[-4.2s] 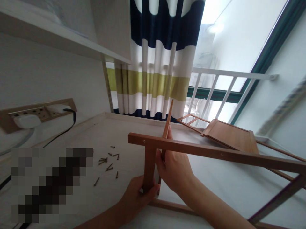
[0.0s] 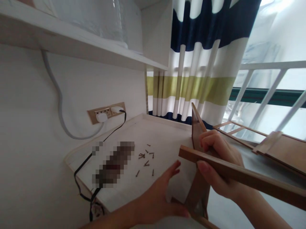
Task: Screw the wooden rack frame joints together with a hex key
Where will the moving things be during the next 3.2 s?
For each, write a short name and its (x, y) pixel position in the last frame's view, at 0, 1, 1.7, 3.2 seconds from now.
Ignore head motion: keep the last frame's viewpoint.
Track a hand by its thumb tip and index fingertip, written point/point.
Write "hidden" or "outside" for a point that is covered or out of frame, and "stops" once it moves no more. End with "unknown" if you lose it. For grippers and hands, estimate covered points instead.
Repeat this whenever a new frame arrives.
wooden ladder-like side frame: (261, 182) (281, 189) (303, 193) (299, 192)
wooden shelf panel: (198, 135) (213, 139) (212, 136) (205, 124)
left hand: (181, 210)/(173, 162) (155, 174)/(155, 176) (192, 133)/(204, 131) (187, 135)/(200, 129)
right hand: (197, 160)/(204, 154) (193, 163)/(210, 150) (192, 170)/(204, 143) (191, 153)/(186, 134)

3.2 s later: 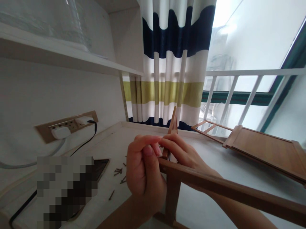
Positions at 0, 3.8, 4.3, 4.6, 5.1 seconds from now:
wooden ladder-like side frame: (244, 194) (223, 181) (221, 181) (225, 183) (231, 185)
wooden shelf panel: (172, 132) (177, 147) (176, 147) stops
metal screw: hidden (164, 188) (166, 176) (167, 171) (165, 173)
left hand: (148, 150)/(159, 142) (173, 198)/(178, 201) (165, 178)/(169, 186) (168, 178)/(163, 176) (164, 173)/(165, 169)
right hand: (160, 166)/(154, 145) (167, 154)/(172, 146) (167, 154)/(171, 146) (167, 155)/(170, 144) (166, 155)/(171, 146)

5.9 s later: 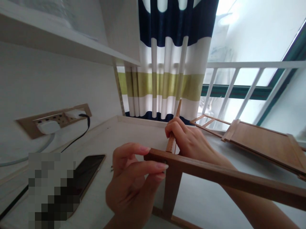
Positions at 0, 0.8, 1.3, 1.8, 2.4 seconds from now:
wooden ladder-like side frame: (249, 184) (235, 183) (229, 176) (214, 176) (252, 186)
wooden shelf panel: (173, 139) (172, 138) (172, 137) (170, 137) (179, 123)
metal screw: (164, 170) (168, 159) (170, 152) hidden hidden
left hand: (159, 170)/(162, 169) (164, 171)/(163, 159) (165, 162)/(164, 155) (164, 172)/(163, 159) (178, 176)/(184, 160)
right hand: (163, 151)/(168, 138) (162, 153)/(168, 141) (165, 150)/(170, 139) (164, 154)/(168, 143) (173, 159)/(180, 117)

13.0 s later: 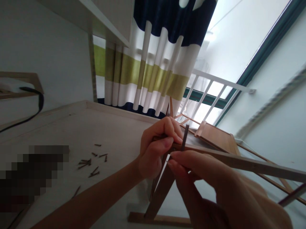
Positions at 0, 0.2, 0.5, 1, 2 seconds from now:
wooden ladder-like side frame: (261, 167) (260, 167) (230, 156) (265, 167) (272, 168)
metal hex key: (184, 141) (192, 150) (201, 161) (178, 168) (174, 163)

